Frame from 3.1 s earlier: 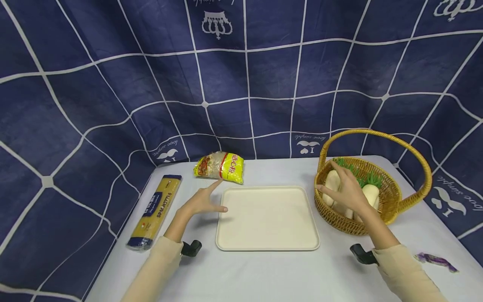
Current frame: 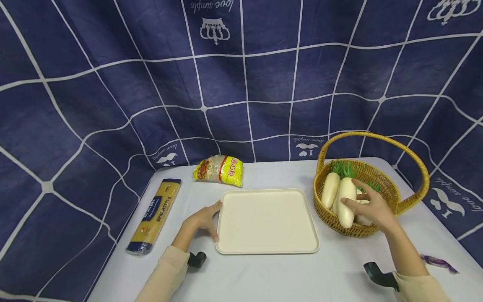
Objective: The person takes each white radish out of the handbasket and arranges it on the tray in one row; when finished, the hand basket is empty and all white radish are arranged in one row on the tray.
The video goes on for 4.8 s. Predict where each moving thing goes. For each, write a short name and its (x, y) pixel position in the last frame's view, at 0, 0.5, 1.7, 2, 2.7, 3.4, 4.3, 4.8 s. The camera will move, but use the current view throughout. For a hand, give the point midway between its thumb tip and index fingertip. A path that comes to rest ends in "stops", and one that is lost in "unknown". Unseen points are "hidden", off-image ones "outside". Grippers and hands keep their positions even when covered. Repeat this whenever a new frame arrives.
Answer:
white radish with green leaves: (346, 202) (328, 203) (272, 203) (263, 205) (247, 214) (236, 219) (232, 221) (232, 221)
right hand: (349, 190) (330, 192) (270, 193) (260, 196) (243, 205) (231, 210) (225, 210) (226, 209)

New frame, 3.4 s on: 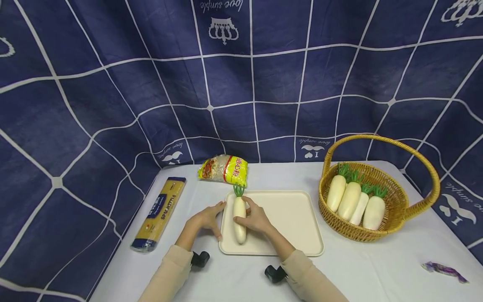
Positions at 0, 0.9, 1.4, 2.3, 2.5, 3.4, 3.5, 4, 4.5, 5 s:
right hand: (235, 210) (230, 210) (231, 209) (272, 204) (284, 203) (340, 190) (345, 191) (353, 193) (352, 194) (349, 192)

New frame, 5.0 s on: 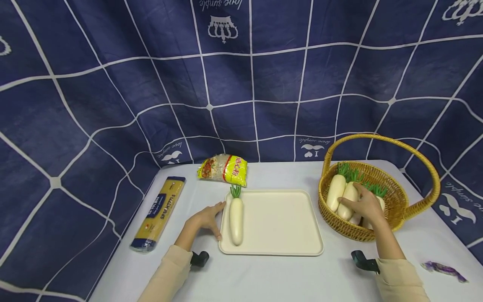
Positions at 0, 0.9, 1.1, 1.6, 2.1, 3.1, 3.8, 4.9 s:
white radish with green leaves: (348, 200) (349, 200) (350, 198) (352, 195) (348, 193) (339, 199) (329, 201) (304, 205)
right hand: (349, 192) (352, 190) (354, 188) (358, 184) (353, 182) (342, 188) (331, 191) (305, 195)

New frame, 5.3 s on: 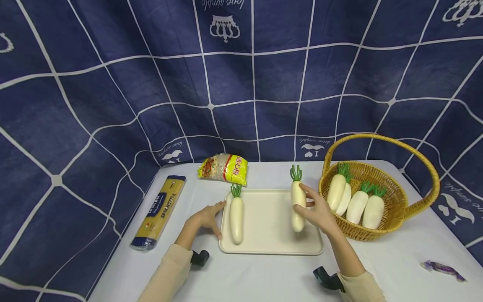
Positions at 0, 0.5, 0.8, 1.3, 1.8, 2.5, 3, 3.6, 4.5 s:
white radish with green leaves: (298, 206) (290, 206) (287, 207) (281, 210) (275, 212) (268, 216) (263, 219) (259, 221) (255, 223)
right hand: (297, 197) (289, 198) (286, 199) (278, 201) (273, 204) (264, 208) (259, 211) (254, 213) (250, 216)

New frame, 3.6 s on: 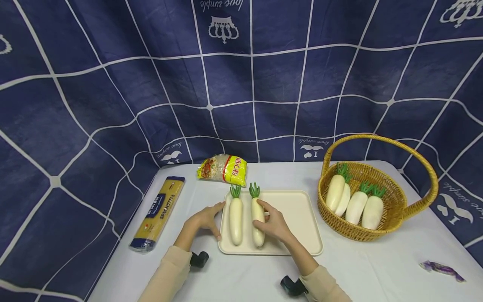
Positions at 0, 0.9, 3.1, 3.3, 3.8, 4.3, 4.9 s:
white radish with green leaves: (258, 221) (255, 224) (249, 224) stops
right hand: (254, 214) (250, 216) (244, 216) (245, 216) (253, 214) (273, 205) (310, 188)

